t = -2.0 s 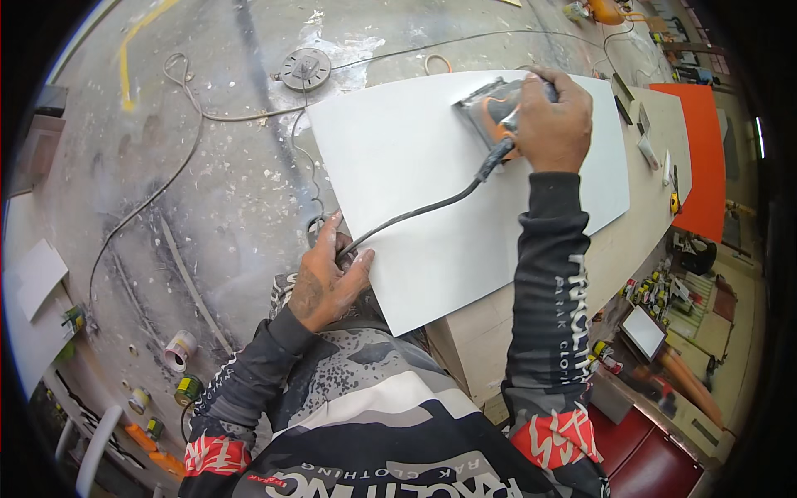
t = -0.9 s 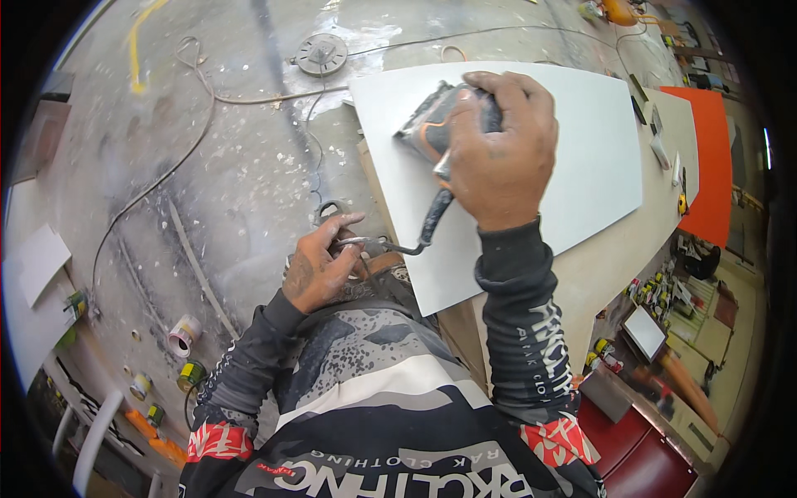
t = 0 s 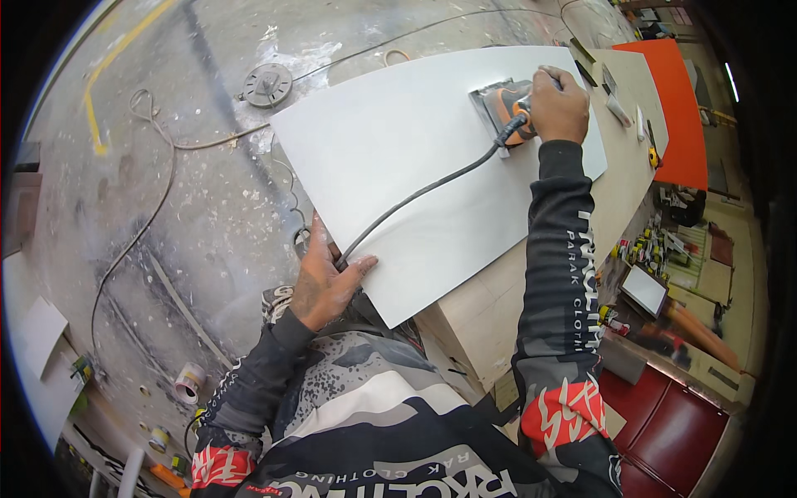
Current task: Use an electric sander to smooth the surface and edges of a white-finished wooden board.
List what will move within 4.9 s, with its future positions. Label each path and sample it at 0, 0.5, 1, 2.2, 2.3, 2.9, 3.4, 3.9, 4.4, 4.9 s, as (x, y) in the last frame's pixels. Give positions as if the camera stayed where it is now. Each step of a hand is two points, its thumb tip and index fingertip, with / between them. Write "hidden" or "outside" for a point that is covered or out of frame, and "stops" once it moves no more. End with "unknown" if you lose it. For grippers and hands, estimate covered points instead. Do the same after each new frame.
orange and grey corded electric sander: (508, 110) (481, 124) (469, 115) (491, 160) (501, 162) (449, 147) (452, 151) (495, 151) (520, 144) (556, 138)
large white-finished wooden board: (430, 168) (430, 169) (426, 172) (431, 112) (431, 112) (431, 112) (431, 112) (431, 112) (390, 229) (404, 239)
left hand: (369, 256)/(328, 201) (371, 257)/(332, 201) (368, 258)/(334, 208) (253, 219)/(258, 211) (251, 229)/(256, 221) (240, 201)/(246, 200) (234, 206)/(240, 205) (253, 224)/(262, 188) (246, 262)/(249, 223) (244, 278)/(240, 248)
right hand: (538, 76)/(541, 69) (509, 91)/(513, 81) (499, 82)/(501, 70) (525, 142)/(538, 135) (534, 143)/(546, 137) (476, 133)/(490, 125) (487, 133)/(499, 125) (531, 131)/(540, 125) (557, 119)/(565, 116) (589, 116)/(591, 116)

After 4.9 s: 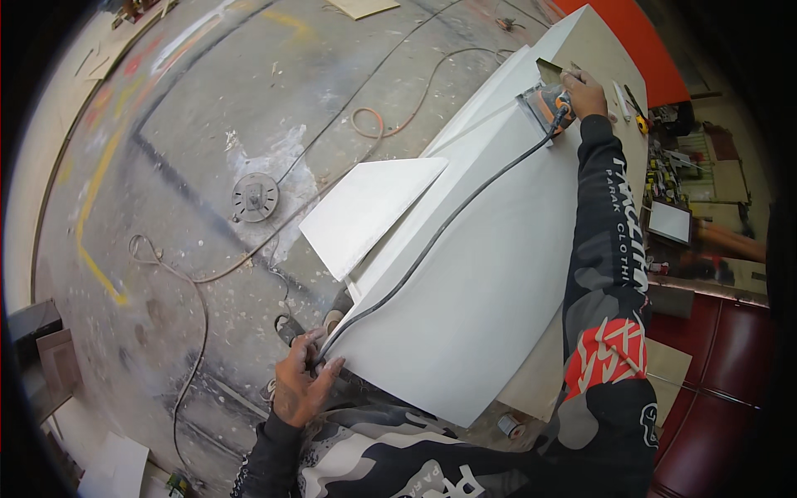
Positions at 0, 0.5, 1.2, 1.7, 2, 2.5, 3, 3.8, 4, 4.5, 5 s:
orange and grey corded electric sander: (549, 107) (543, 83) (496, 88) (487, 86) (459, 92) (461, 87) (438, 94) (494, 77) (500, 64) (523, 65) (518, 62)
large white-finished wooden board: (488, 249) (492, 218) (465, 203) (465, 203) (465, 203) (465, 203) (465, 203) (466, 191) (469, 182) stops
left hand: (338, 362)/(321, 333) (350, 331)/(334, 310) (292, 309)/(284, 308) (280, 283)/(270, 285) (264, 259)/(256, 260) (265, 236)/(256, 239) (254, 230)/(244, 231) (301, 233)/(293, 240) (329, 223)/(320, 223) (345, 229)/(337, 214) (356, 236)/(344, 219)
right hand: (563, 72)/(563, 72) (550, 49)/(552, 50) (509, 56)/(513, 54) (495, 55)/(497, 51) (469, 69)/(472, 60) (473, 65)/(476, 56) (453, 73)/(456, 62) (500, 45)/(504, 44) (505, 35)/(509, 36) (528, 33)/(535, 39) (529, 23)/(534, 41)

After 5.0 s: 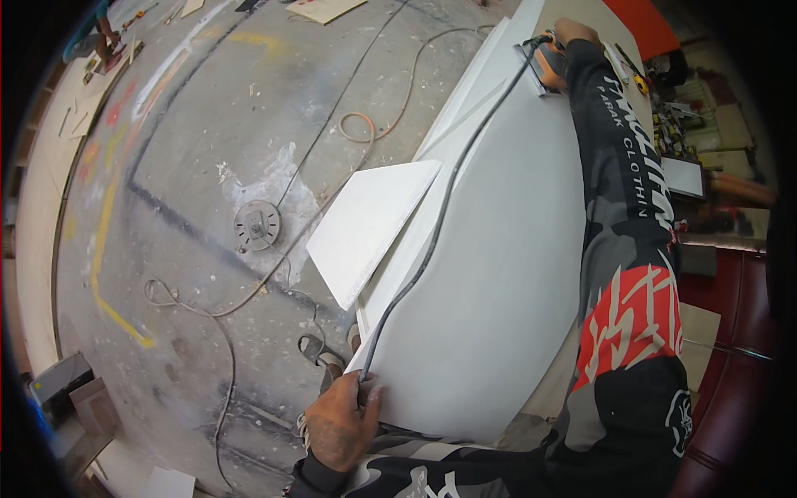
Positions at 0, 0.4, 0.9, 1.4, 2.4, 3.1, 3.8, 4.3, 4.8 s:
orange and grey corded electric sander: (545, 65) (568, 73) (548, 62) (563, 72) (563, 76) (516, 58) (542, 92) (520, 104) (538, 86)
large white-finished wooden board: (492, 243) (503, 249) (492, 243) (498, 245) (504, 248) (469, 236) (492, 251) stops
right hand: (561, 13)/(567, 35) (590, 31)/(601, 43) (561, 42)/(567, 32) (585, 28)/(590, 47) (585, 38)/(587, 50) (581, 47)/(586, 60) (563, 45)/(576, 50) (544, 49)/(552, 43) (542, 48)/(558, 46)

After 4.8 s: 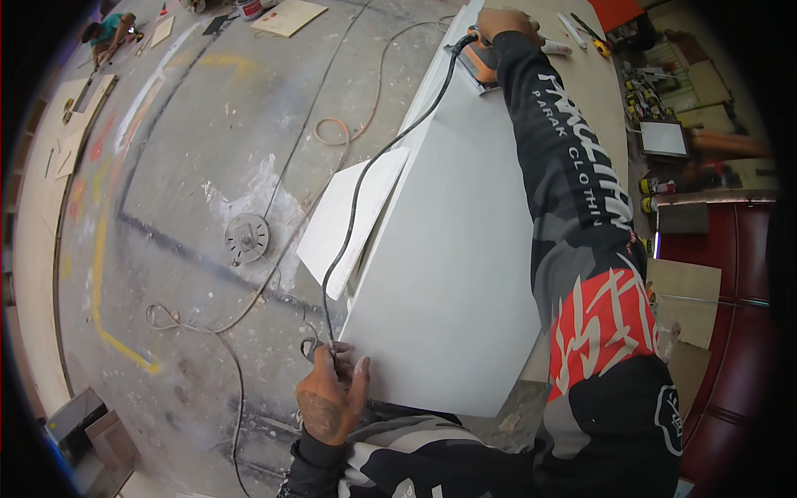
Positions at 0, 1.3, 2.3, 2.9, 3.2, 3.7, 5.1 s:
orange and grey corded electric sander: (478, 62) (457, 99) (439, 135) (447, 128) (453, 127) (423, 208) (522, 77)
large white-finished wooden board: (455, 224) (452, 248) (448, 250) (443, 261) (442, 270) (449, 261) (473, 217)
left hand: (360, 364)/(344, 352) (354, 381)/(340, 378) (352, 380)/(338, 375) (355, 379)/(342, 374) (359, 383)/(346, 375) (340, 384)/(332, 383) (382, 382)/(363, 368)
right hand: (475, 26)/(492, 22) (465, 43)/(471, 37) (445, 83)/(452, 72) (452, 80)/(455, 71) (457, 78)/(463, 70) (437, 173)/(442, 159) (538, 35)/(548, 38)

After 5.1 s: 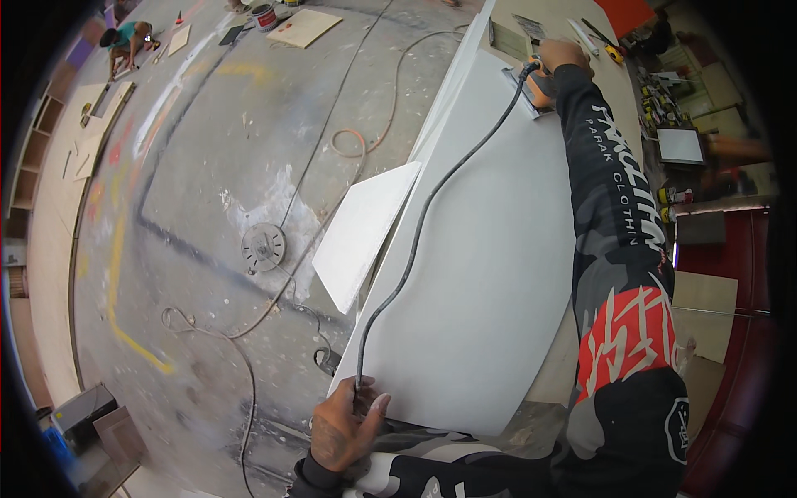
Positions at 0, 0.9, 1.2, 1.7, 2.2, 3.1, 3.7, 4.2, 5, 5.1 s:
orange and grey corded electric sander: (532, 88) (513, 69) (508, 63) (514, 63) (506, 99) (519, 137) (543, 121) (575, 105) (555, 88) (559, 99)
large white-finished wooden board: (479, 237) (478, 242) (471, 240) (478, 241) (471, 243) (469, 250) (473, 247) (486, 246) stops
right hand: (546, 44)/(557, 46) (530, 27)/(546, 32) (526, 18)/(544, 28) (527, 18)/(543, 25) (519, 49)/(524, 44) (529, 95)/(532, 91) (556, 77)/(559, 75) (584, 62)/(602, 73) (550, 40)/(563, 57) (578, 56)/(588, 71)

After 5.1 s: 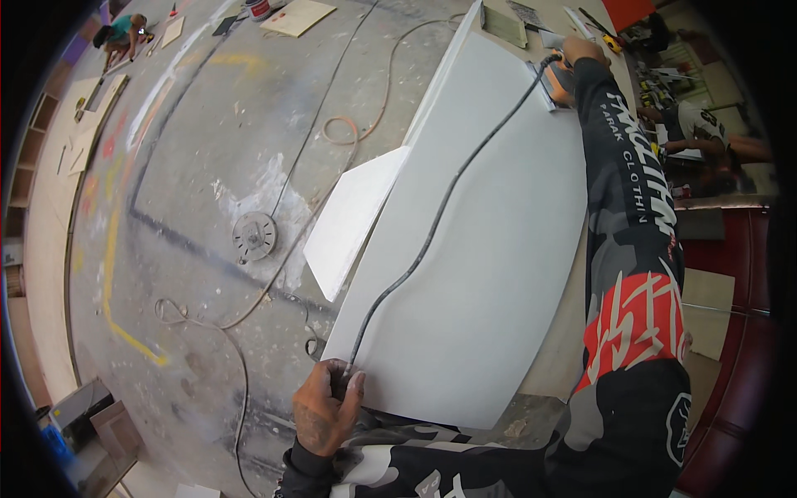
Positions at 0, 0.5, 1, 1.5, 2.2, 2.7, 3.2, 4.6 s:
orange and grey corded electric sander: (555, 82) (582, 111) (548, 92) (509, 109) (524, 124) (519, 128) (520, 101) (508, 120)
large white-finished wooden board: (471, 224) (470, 211) (472, 209) (466, 217) (460, 231) (459, 233) (461, 241) (452, 210)
left hand: (360, 379)/(344, 372) (354, 362)/(339, 355) (359, 364)/(345, 359) (362, 365)/(349, 361) (370, 374)/(353, 367) (369, 369)/(355, 368) (371, 370)/(356, 370) (353, 356)/(341, 355)
right hand: (574, 39)/(586, 55) (595, 74)/(603, 80) (562, 51)/(566, 47) (521, 65)/(525, 60) (532, 81)/(539, 77) (531, 86)/(536, 80) (528, 58)/(532, 53) (516, 81)/(519, 77)

